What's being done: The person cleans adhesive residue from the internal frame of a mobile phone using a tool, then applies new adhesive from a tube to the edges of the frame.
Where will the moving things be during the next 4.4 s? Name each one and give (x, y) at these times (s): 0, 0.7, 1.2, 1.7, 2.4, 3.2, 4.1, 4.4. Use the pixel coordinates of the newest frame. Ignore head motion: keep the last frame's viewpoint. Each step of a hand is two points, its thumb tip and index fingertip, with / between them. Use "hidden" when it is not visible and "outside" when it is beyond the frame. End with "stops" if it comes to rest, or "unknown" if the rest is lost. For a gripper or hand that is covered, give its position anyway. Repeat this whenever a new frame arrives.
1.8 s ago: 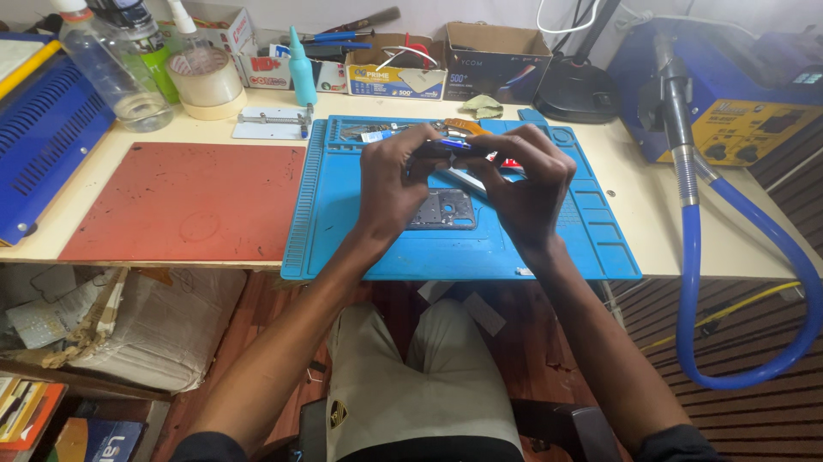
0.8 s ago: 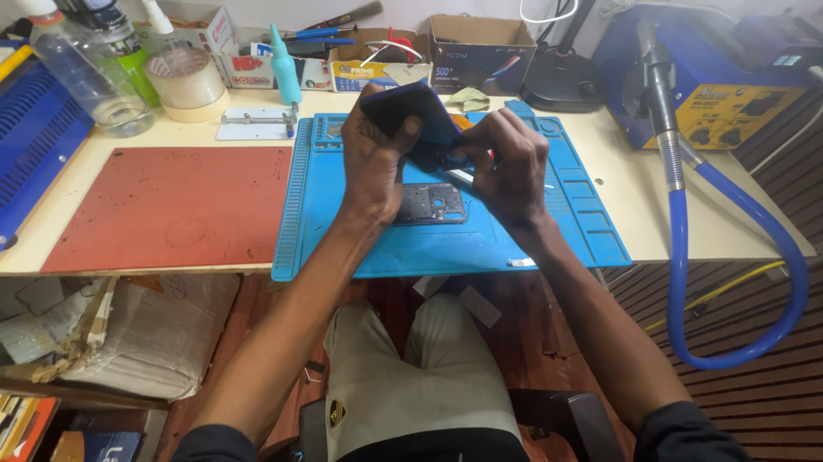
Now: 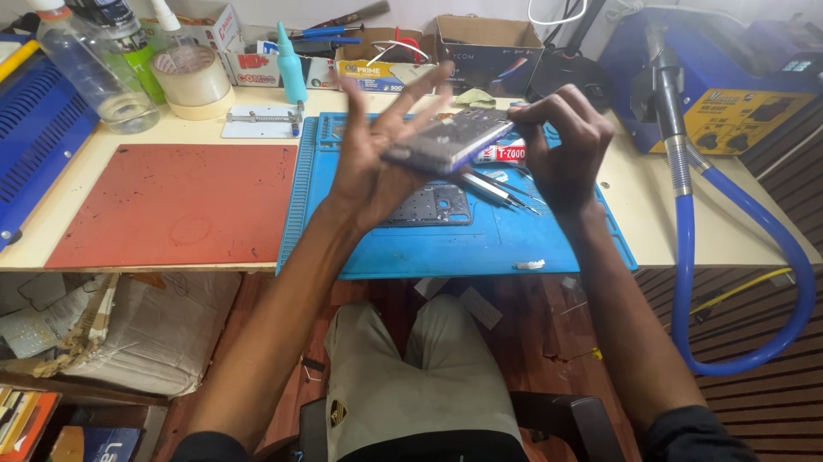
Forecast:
opened mobile phone with exposed frame: (450, 139) (458, 174) (419, 141) (359, 135) (368, 99) (281, 97) (348, 114) (388, 125)
left hand: (335, 80)/(434, 77) (475, 141)/(482, 136) (425, 124)/(414, 112) (366, 109)/(354, 103) (374, 77)/(356, 67) (281, 71)/(267, 62) (338, 58)/(363, 78) (381, 75)/(411, 98)
right hand: (515, 114)/(520, 113) (525, 265)/(512, 258) (479, 180)/(476, 169) (413, 124)/(391, 125) (417, 144)/(415, 141) (390, 77)/(364, 74) (386, 48)/(378, 40) (473, 83)/(468, 72)

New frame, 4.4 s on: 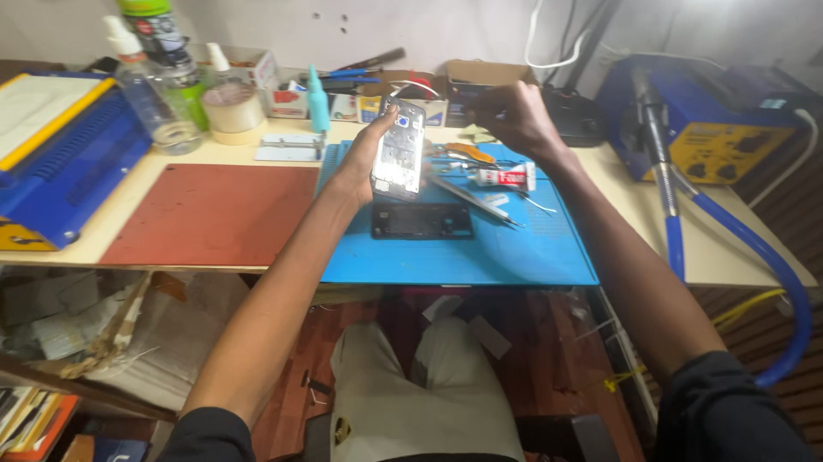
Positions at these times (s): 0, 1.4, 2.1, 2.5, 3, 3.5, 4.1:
opened mobile phone with exposed frame: (399, 149) (421, 138) (413, 142) (400, 141) (404, 146) (409, 139) (426, 135)
red and white T-7000 glue tube: (503, 177) (467, 144) (469, 131) (480, 150) (490, 134) stops
left hand: (393, 107)/(419, 126) (452, 139)/(443, 132) (430, 122)/(435, 125) (405, 113)/(419, 126) (406, 127)/(425, 132) (408, 135)/(428, 123) (425, 140)/(433, 118)
right hand: (473, 113)/(469, 104) (454, 142)/(453, 131) (476, 152)/(468, 138) (481, 163)/(482, 141) (448, 188)/(443, 184) (443, 193)/(440, 188) (439, 161)/(440, 157)

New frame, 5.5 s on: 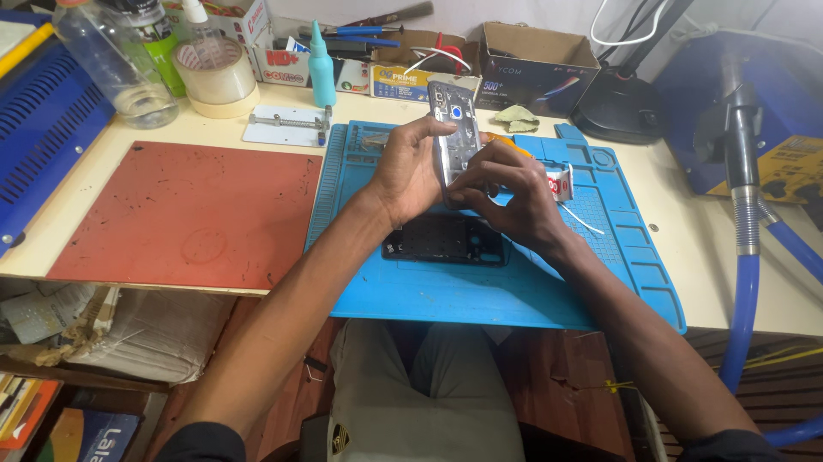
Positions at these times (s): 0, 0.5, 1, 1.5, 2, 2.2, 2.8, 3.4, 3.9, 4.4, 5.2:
opened mobile phone with exposed frame: (455, 140) (460, 145) (457, 145) (458, 150) (459, 131) (455, 129) (454, 128) (465, 134) (480, 145) stops
gray pen-style screwdriver: (509, 219) (509, 219) (509, 219) (509, 219) (509, 219) (509, 219) (534, 199) (549, 114) (503, 197) (501, 190) (493, 171)
left hand: (446, 124)/(477, 122) (448, 128)/(478, 127) (444, 124)/(472, 122) (448, 128)/(471, 123) (447, 136)/(462, 112) (442, 133)/(460, 113) (438, 148)/(458, 103) (450, 147)/(469, 105) (452, 147)/(486, 134) (450, 137)/(492, 136) (445, 136)/(485, 130)
right hand: (456, 199)/(454, 189) (463, 205)/(458, 196) (465, 202)/(457, 195) (472, 217)/(452, 198) (515, 169)/(515, 158) (520, 238)/(511, 208) (537, 202)/(525, 201) (532, 157)/(524, 139) (483, 208)/(481, 189) (476, 197)/(478, 178) (474, 190)/(476, 180)

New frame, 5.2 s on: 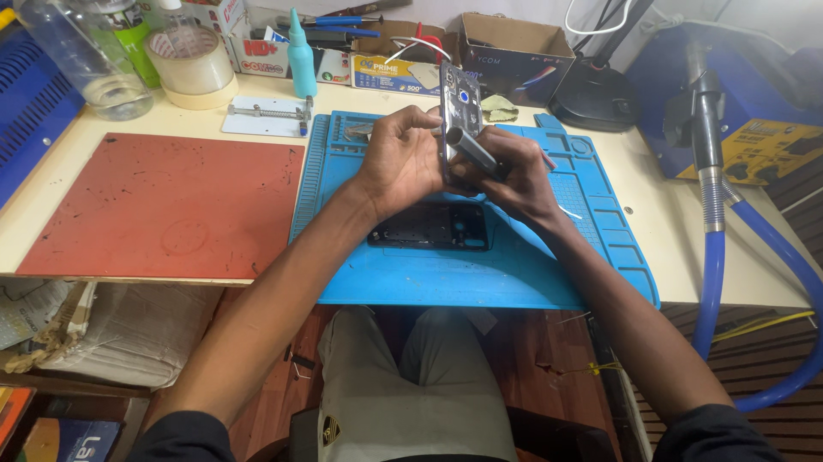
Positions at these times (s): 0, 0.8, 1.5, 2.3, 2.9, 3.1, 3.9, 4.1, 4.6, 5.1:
gray pen-style screwdriver: (480, 153) (465, 174) (469, 143) (483, 106) (576, 95) (567, 99) (561, 116) (555, 117) stops
left hand: (432, 118)/(470, 114) (443, 123)/(473, 116) (456, 177)/(468, 124) (450, 164)/(457, 95) (452, 171)/(466, 81) (453, 171)/(470, 85) (451, 168)/(457, 85) (452, 170)/(459, 95) stops
right hand: (461, 174)/(462, 164) (469, 179)/(459, 163) (467, 179)/(461, 164) (506, 141)/(473, 124) (529, 114)/(534, 96) (514, 125)/(523, 106) (494, 143)/(513, 125) (490, 144)/(509, 127) (487, 149)/(507, 124) (488, 152)/(507, 129)

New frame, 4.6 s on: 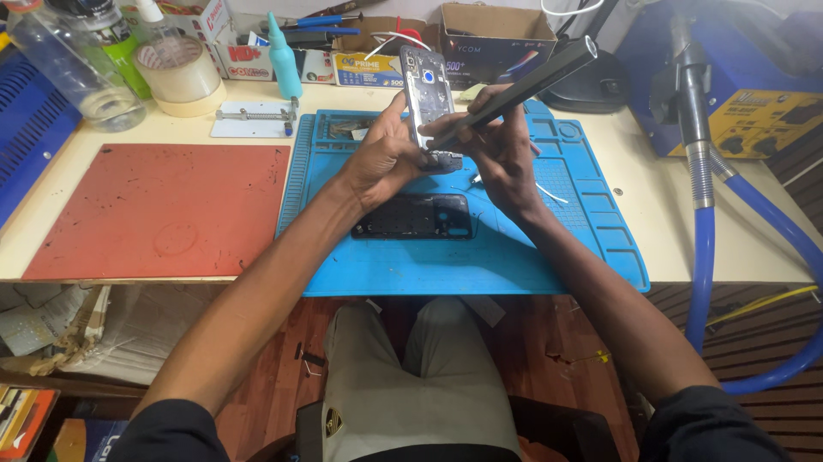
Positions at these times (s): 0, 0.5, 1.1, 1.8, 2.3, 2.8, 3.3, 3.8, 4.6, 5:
opened mobile phone with exposed frame: (432, 108) (433, 110) (436, 113) (434, 114) (434, 115) (437, 116) (415, 107) (385, 117) stops
gray pen-style screwdriver: (517, 95) (517, 96) (516, 96) (519, 95) (518, 94) (523, 93) (541, 61) (440, 145) (410, 174) (412, 176)
left hand: (427, 156)/(434, 81) (431, 156)/(435, 82) (432, 158)/(433, 84) (406, 117)/(436, 84) (408, 118)/(436, 84) (408, 112)/(440, 84) (409, 111)/(418, 82) (358, 89)/(379, 93) stops
right hand: (460, 131)/(477, 105) (461, 134)/(478, 110) (462, 136)/(481, 108) (462, 135)/(480, 105) (463, 135)/(481, 106) (467, 130)/(481, 99) (505, 100)/(500, 78) (445, 186)/(438, 178) (430, 211)/(431, 198) (422, 208)/(428, 197)

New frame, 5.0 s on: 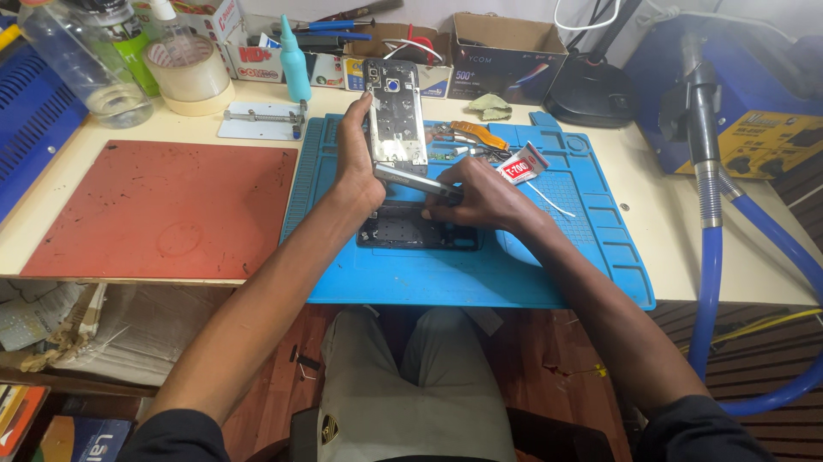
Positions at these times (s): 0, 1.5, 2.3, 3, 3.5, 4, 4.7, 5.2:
opened mobile phone with exposed frame: (395, 118) (416, 93) (416, 92) (425, 101) (425, 108) (425, 104) (413, 104) (407, 109)
gray pen-style screwdriver: (419, 184) (482, 116) (481, 121) (490, 125) (488, 129) (483, 129) (484, 119) (546, 90)
left hand: (366, 96)/(390, 99) (432, 152)/(414, 67) (434, 154)/(415, 70) (428, 159)/(426, 76) (424, 157)/(425, 81) (433, 159)/(426, 76) (426, 150)/(417, 102) (421, 150)/(430, 108)
right hand: (428, 216)/(434, 205) (464, 137)/(462, 135) (462, 143)/(463, 139) (462, 150)/(465, 159) (464, 157)/(468, 162) (458, 159)/(457, 168) (469, 153)/(456, 137) (505, 112)/(515, 91)

